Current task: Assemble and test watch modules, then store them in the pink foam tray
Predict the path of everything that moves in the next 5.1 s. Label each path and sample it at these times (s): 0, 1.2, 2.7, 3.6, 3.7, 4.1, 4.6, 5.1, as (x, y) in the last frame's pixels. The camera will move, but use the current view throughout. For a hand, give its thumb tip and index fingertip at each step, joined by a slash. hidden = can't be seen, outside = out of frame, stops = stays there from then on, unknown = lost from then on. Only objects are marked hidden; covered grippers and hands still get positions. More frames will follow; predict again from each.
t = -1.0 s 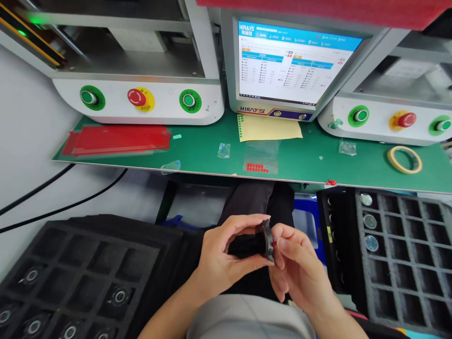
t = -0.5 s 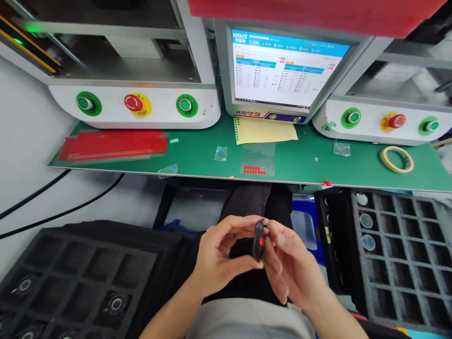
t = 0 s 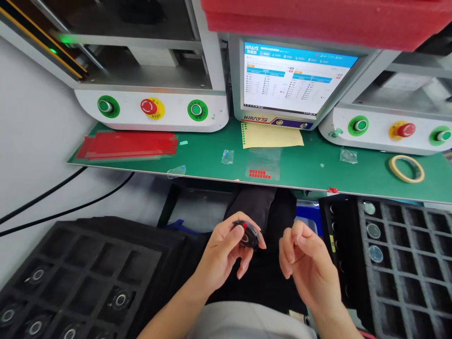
black round watch module: (246, 234) (267, 255) (267, 257) (248, 182) stops
small red sticker: (244, 226) (272, 256) (264, 245) hidden hidden hidden hidden hidden
left hand: (244, 223)/(257, 235) (267, 265)/(282, 246) (261, 245)/(282, 260) (247, 172)/(252, 182) (249, 170)/(252, 175) stops
right hand: (297, 234)/(297, 249) (271, 254)/(264, 239) (283, 275)/(277, 236) (271, 174)/(269, 178) (269, 172)/(268, 176) (269, 175)/(268, 179) stops

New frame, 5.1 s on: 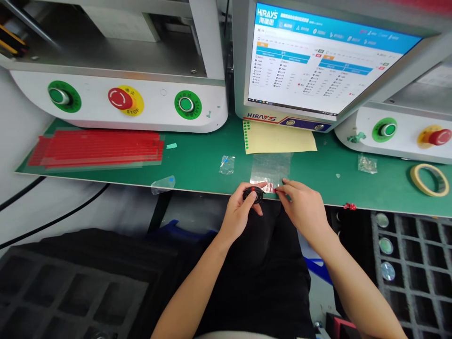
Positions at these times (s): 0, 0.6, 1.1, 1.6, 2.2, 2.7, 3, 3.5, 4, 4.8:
black round watch module: (253, 195) (264, 182) (269, 172) (267, 176) stops
small red sticker: (275, 190) hidden hidden hidden hidden hidden hidden hidden (301, 287) hidden
left hand: (258, 190)/(260, 191) (269, 177)/(264, 174) (264, 169)/(262, 164) (56, 304)/(63, 298) (7, 309)/outside outside (97, 296)/(90, 297) (274, 330)/(286, 300) outside outside
right hand: (280, 190)/(276, 193) (314, 216)/(312, 220) (263, 254)/(262, 259) (215, 233)/(214, 240) (217, 232)/(216, 239) (218, 230)/(216, 238) (216, 233)/(215, 238) (286, 324)/(308, 282) outside/(306, 293) outside

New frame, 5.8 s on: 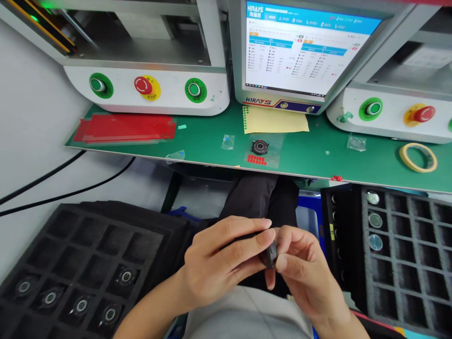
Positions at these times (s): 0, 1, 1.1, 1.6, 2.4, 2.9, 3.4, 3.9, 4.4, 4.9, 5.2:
black round watch module: (270, 251) (249, 223) (250, 223) (259, 233) (280, 258) (272, 260) (277, 270) (277, 267) (271, 257) (269, 250) (270, 252)
left hand: (271, 260)/(273, 241) (253, 214)/(262, 223) (256, 216)/(263, 225) (260, 223)/(271, 235) (278, 266)/(297, 238) (268, 238)/(287, 255) (272, 241)/(287, 268) (272, 240)/(288, 259) (263, 231)/(279, 248) (259, 222)/(283, 259) (262, 226)/(282, 250)
right hand: (277, 264)/(283, 261) (330, 237)/(330, 238) (328, 237)/(329, 240) (306, 237)/(312, 240) (287, 258)/(287, 237) (269, 286)/(300, 248) (271, 305)/(299, 246) (269, 319)/(302, 240) (265, 304)/(287, 232) (265, 292)/(289, 211) (262, 290)/(293, 213)

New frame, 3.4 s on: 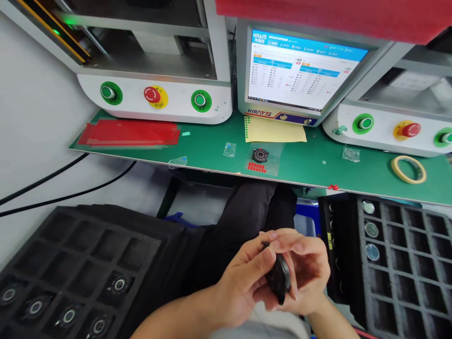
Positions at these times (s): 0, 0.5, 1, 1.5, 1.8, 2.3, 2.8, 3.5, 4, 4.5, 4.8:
black round watch module: (260, 154) (260, 154) (260, 154) (260, 154) (260, 154) (260, 154) (261, 152) (269, 149) (264, 149) (266, 149) (270, 154)
black round watch module: (278, 274) (278, 271) (272, 261) (271, 254) (271, 256) (298, 175) (301, 145) (308, 142) (300, 147) stops
left hand: (273, 246)/(287, 273) (273, 245)/(288, 264) (265, 236)/(280, 253) (261, 227)/(284, 263) (263, 231)/(283, 255) (278, 183)/(283, 183) (264, 159)/(264, 148) (268, 154)/(269, 146) (269, 152)/(266, 147) (267, 154)/(268, 145) (270, 158)/(272, 151)
right hand: (272, 308)/(299, 250) (270, 322)/(301, 243) (266, 308)/(287, 236) (267, 294)/(290, 217) (264, 293)/(293, 218) (289, 178)/(306, 167) (287, 145)/(298, 138) (298, 136)/(299, 136) (293, 140)/(295, 139) (289, 146)/(299, 141) (288, 147)/(298, 141)

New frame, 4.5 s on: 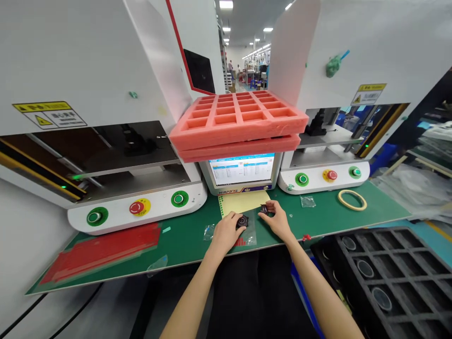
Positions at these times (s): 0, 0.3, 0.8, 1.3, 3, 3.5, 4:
left hand: (243, 226)/(243, 217) (248, 229)/(247, 221) (254, 221)/(251, 205) (250, 211)/(249, 208) unknown

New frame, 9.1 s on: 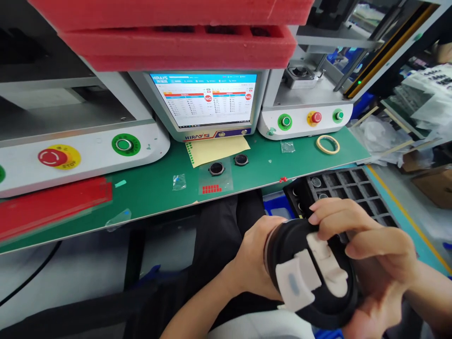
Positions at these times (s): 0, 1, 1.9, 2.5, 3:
drinking bottle with black and white lid: (307, 268) (293, 240) (294, 213) (263, 168) (255, 165)
left hand: (309, 297)/(290, 224) (295, 244)/(279, 216) (309, 229)/(284, 197) (284, 185)/(256, 158) (279, 184)/(248, 154)
right hand: outside/(351, 262) (313, 272)/(291, 221) (303, 238)/(305, 207) (267, 173)/(266, 154) (262, 174)/(260, 151)

